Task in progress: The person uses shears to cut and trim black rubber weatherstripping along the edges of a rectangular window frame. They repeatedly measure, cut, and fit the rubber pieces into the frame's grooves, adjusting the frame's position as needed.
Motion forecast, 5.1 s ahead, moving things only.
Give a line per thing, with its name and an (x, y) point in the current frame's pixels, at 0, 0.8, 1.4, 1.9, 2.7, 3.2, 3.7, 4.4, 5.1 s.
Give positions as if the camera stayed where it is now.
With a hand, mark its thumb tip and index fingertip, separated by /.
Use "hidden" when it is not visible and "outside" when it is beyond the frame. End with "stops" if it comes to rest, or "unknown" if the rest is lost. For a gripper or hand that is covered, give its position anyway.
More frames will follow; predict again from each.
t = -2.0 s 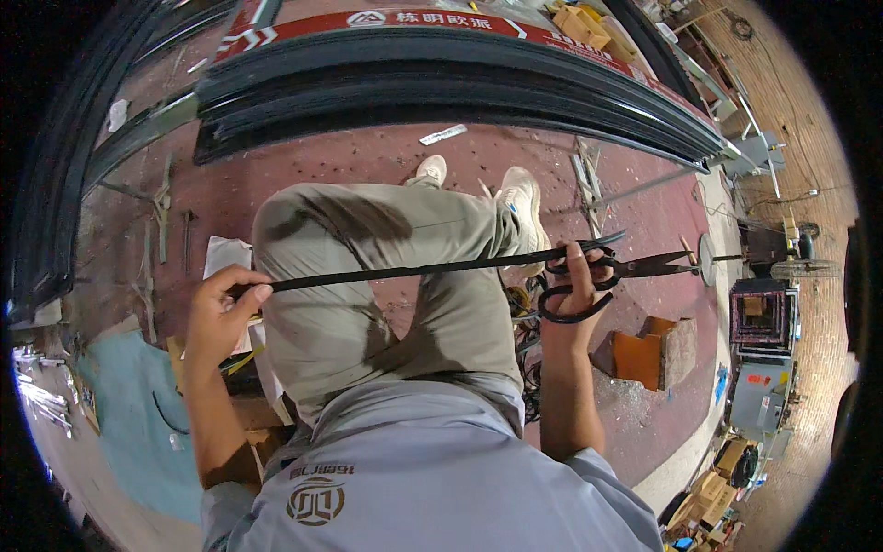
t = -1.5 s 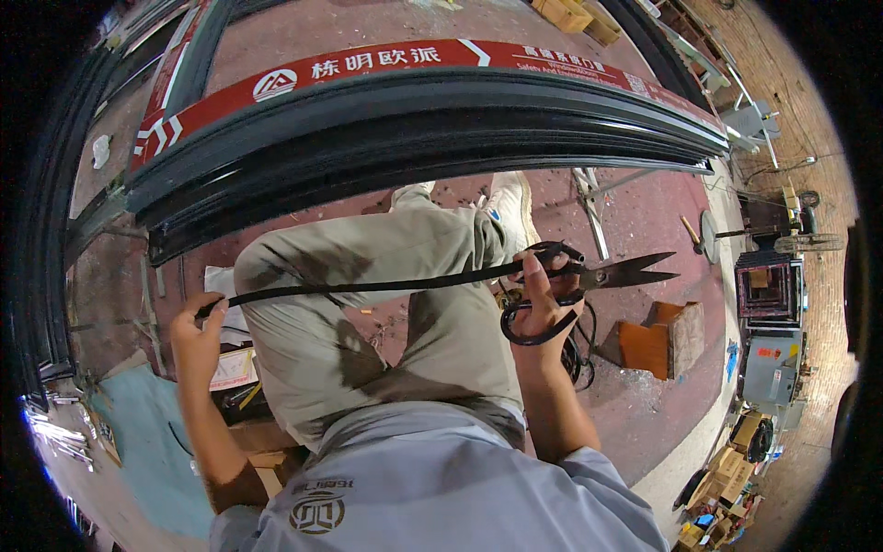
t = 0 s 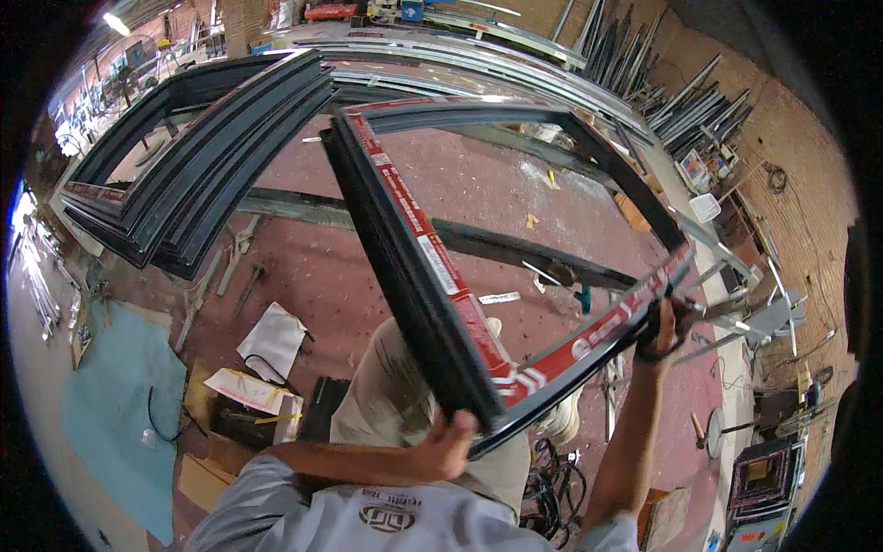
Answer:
large black-handled shears: (676, 317) (704, 478) (651, 466) (702, 399) (584, 267) (565, 277) (584, 272) stops
black rubber weatherstrip: hidden (607, 499) (573, 501) (596, 457) (597, 444) (591, 428) (605, 438) stops
black window frame with red tape: (510, 262) (504, 273) (542, 284) (520, 283) (521, 295) (520, 289) stops
left hand: (481, 449)/(475, 428) (535, 347)/(514, 309) (567, 414)/(574, 390) (389, 295)/(389, 278) (399, 294)/(385, 274) (393, 297)/(389, 281) (397, 295)/(411, 281) (396, 313)/(411, 295) (386, 314)/(383, 301)
right hand: (670, 305)/(669, 300) (671, 464)/(677, 452) (616, 466)/(618, 449) (666, 410)/(669, 386) (569, 292)/(567, 287) (567, 314)/(566, 286) (579, 309)/(575, 283) stops

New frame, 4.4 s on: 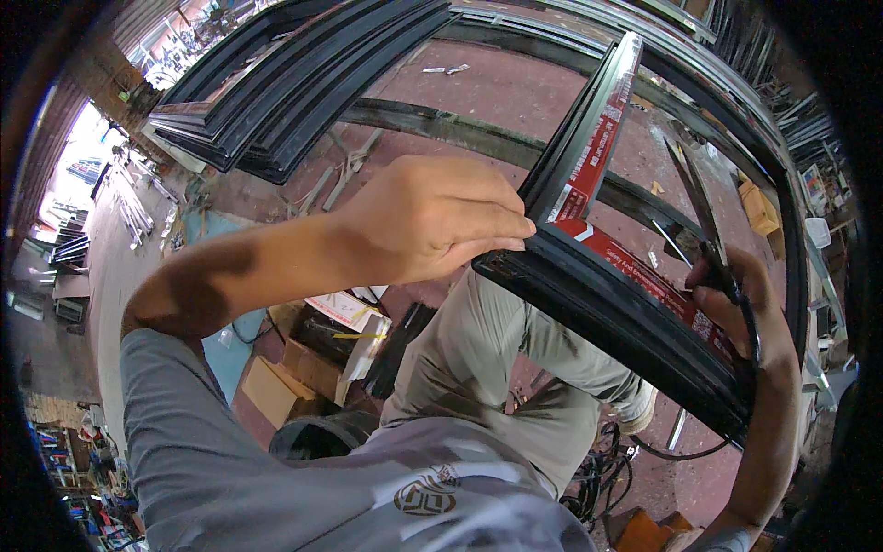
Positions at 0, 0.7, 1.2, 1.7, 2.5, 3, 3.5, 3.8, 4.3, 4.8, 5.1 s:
large black-handled shears: (715, 254) (717, 259) (762, 261) (755, 296) (603, 477) (562, 436) (558, 436) (559, 434) (556, 436) (551, 436) (562, 430)
black rubber weatherstrip: (679, 457) (678, 454) (674, 439) (640, 348) (553, 346) (559, 357) (556, 361) (560, 360) (557, 365) (554, 365) (553, 355)
black window frame with red tape: (648, 248) (646, 245) (665, 253) (624, 280) stops
left hand: (504, 246)/(526, 227) (492, 245)/(492, 229) (494, 288)/(490, 276) (640, 380)/(648, 356) (539, 366)/(550, 362) (548, 363)/(548, 364) (549, 368)/(546, 369) (551, 368)/(545, 371) (554, 372)/(544, 376) (548, 372)/(541, 374) (545, 361)/(546, 359)
right hand: (703, 296)/(701, 265) (700, 298)/(703, 258) (718, 282)/(724, 271) (674, 322)/(688, 298) (561, 478)/(581, 457) (543, 447)/(546, 460) (538, 446)/(545, 464) (544, 445)/(546, 463) (535, 444)/(545, 465) (535, 445)/(541, 462) (550, 439)/(542, 456)

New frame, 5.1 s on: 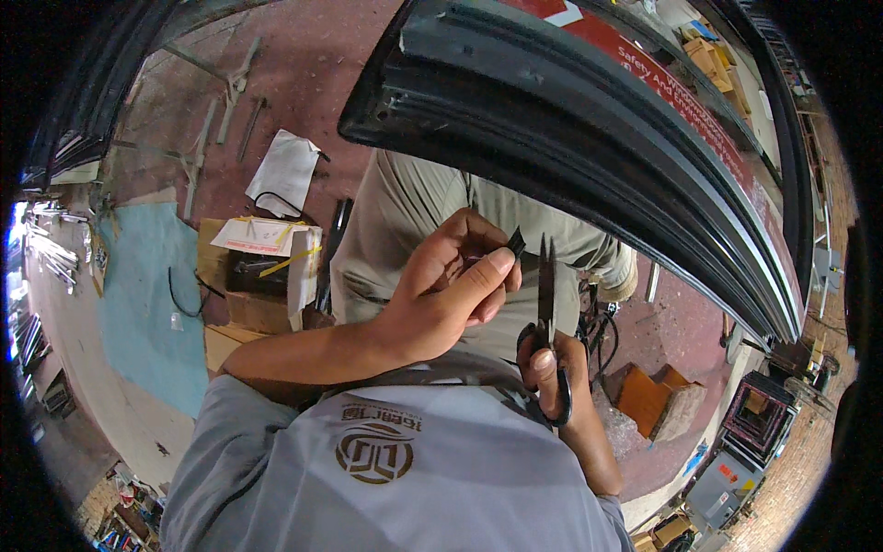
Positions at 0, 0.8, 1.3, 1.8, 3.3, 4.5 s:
large black-handled shears: (545, 331) (532, 336) (528, 338) (527, 336) (533, 324) (462, 346)
black rubber weatherstrip: (515, 243) (515, 246) (513, 249) (516, 256) (526, 251) (518, 276)
left hand: (505, 254)/(505, 250) (507, 259)/(498, 261) (506, 262)/(495, 264) (510, 268)/(497, 270) (519, 263)/(508, 265) (467, 269)/(540, 239)
right hand: (534, 351)/(527, 363) (511, 364)/(522, 364) (500, 357)/(519, 366) (506, 360)/(522, 366) (521, 341)/(517, 356) (546, 304)/(543, 290)

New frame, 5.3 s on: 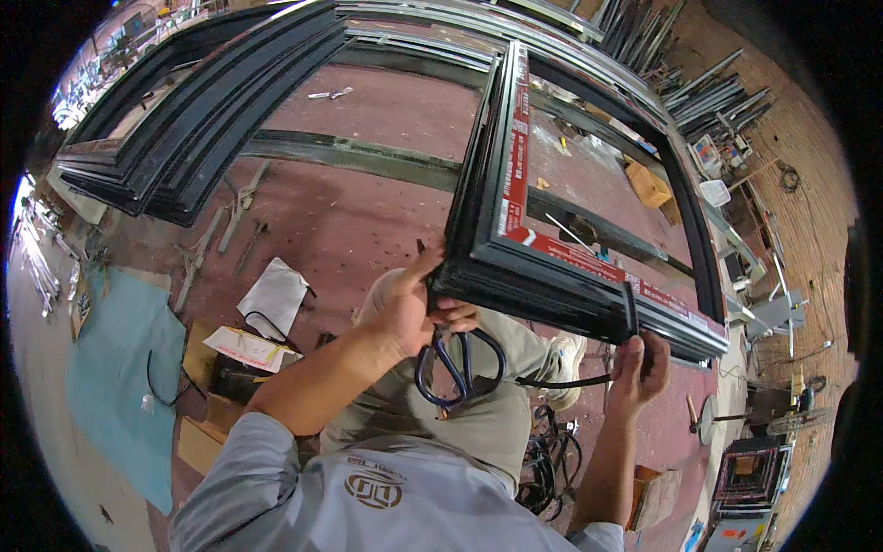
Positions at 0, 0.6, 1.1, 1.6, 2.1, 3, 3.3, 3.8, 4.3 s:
large black-handled shears: (444, 338) (484, 360) (483, 361) (486, 365) (485, 365) (484, 362) (483, 365) (489, 377) (456, 384)
black rubber weatherstrip: (607, 375) (600, 355) (586, 362) (568, 350) (570, 347) (573, 335) (582, 338) (590, 351) (595, 363)
black window frame with red tape: (586, 221) (595, 245) (595, 243) (595, 239) stops
left hand: (439, 242)/(469, 274) (487, 283)/(529, 290) (485, 275)/(532, 309) (483, 273)/(531, 301) (484, 275)/(532, 307) (485, 287)/(529, 311) (484, 286)/(526, 308) (535, 327)/(533, 314) (546, 296)/(535, 300)
right hand: (636, 343)/(640, 336) (599, 310)/(621, 312) (599, 300)/(619, 286) (571, 299)/(586, 284) (561, 301)/(591, 278) (566, 313)/(586, 269) (579, 313)/(593, 276) (595, 311)/(604, 273) (595, 301)/(606, 267)

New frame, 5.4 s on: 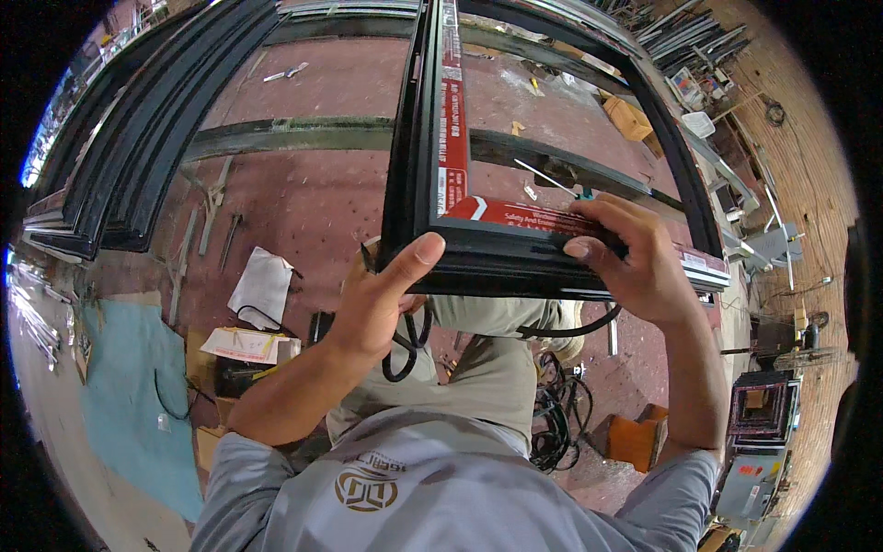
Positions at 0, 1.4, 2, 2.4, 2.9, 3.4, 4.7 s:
large black-handled shears: (400, 331) (401, 326) (394, 354) (394, 347) (398, 346) (398, 340) (291, 290)
black rubber weatherstrip: (586, 328) (605, 321) (611, 324) (611, 323) (613, 321) (608, 322) (530, 329)
black window frame with red tape: (545, 179) (548, 174) (551, 168) (550, 168) (549, 170) (547, 168) (465, 129)
left hand: (433, 234)/(454, 227) (423, 237)/(434, 227) (454, 249)/(459, 256) (454, 245)/(450, 253) (453, 252)/(457, 254) (445, 248)/(457, 253) (247, 195)/(266, 229)
right hand: (569, 254)/(572, 209) (590, 266)/(586, 225) (604, 262)/(610, 228) (601, 259)/(611, 229) (599, 261)/(609, 231) (600, 262)/(605, 225) (529, 254)/(552, 183)

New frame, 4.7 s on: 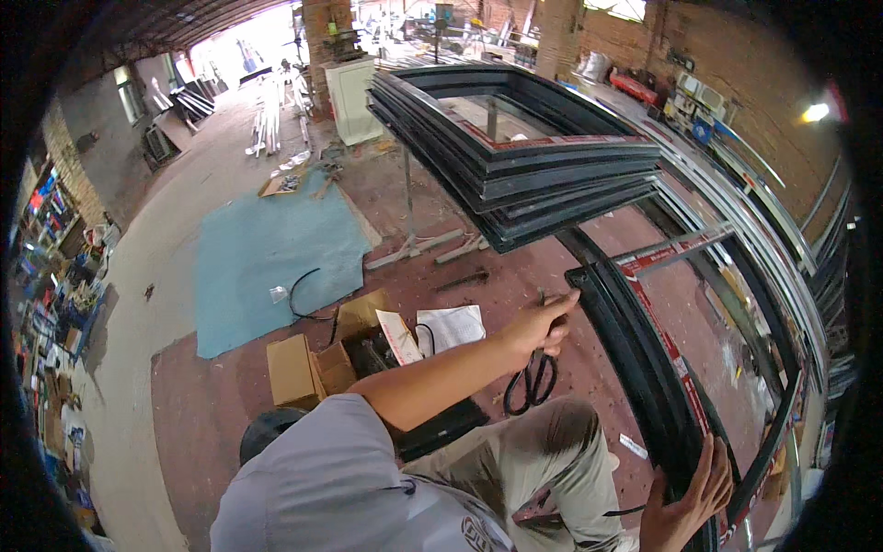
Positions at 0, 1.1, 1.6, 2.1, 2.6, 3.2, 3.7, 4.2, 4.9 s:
large black-handled shears: (534, 366) outside outside outside outside outside outside outside outside
black rubber weatherstrip: (628, 511) (637, 440) stops
black window frame with red tape: (690, 373) (693, 403) (702, 412) (702, 412) (702, 412) (702, 412) (685, 395) stops
left hand: (572, 292)/(559, 320) (639, 414)/(690, 413) (652, 538)/(680, 530) outside outside outside/(721, 537) (669, 515)/(705, 479) (654, 529)/(698, 484) (661, 543)/(692, 489)
right hand: (670, 467)/(712, 436) outside outside outside outside outside outside outside outside

